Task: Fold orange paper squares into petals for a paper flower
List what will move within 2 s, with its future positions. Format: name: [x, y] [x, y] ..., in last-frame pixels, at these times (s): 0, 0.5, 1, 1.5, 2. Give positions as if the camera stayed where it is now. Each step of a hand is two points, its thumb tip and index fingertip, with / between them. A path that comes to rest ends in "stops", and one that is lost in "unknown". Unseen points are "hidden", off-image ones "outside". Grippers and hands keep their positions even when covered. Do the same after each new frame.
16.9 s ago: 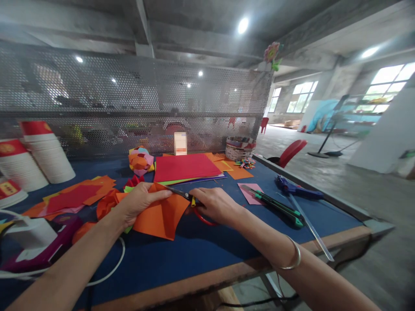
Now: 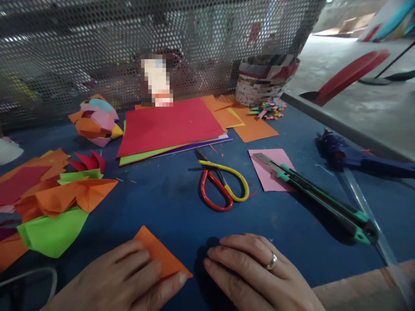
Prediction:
creased orange paper square: [156, 257] [154, 256] [143, 264] [138, 264] [139, 263]
left hand: [151, 305]/[183, 276] outside/[190, 279] [128, 286]/[113, 231] [123, 286]/[116, 232] [129, 284]/[116, 233]
right hand: [228, 276]/[205, 268] [224, 281]/[203, 262] [206, 268]/[181, 246] [155, 267]/[141, 223] [153, 266]/[138, 218]

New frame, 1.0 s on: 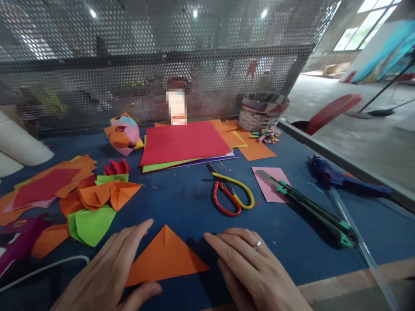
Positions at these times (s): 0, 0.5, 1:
right hand: [225, 257]/[205, 238] [178, 260]/[168, 220] [175, 259]/[165, 216]

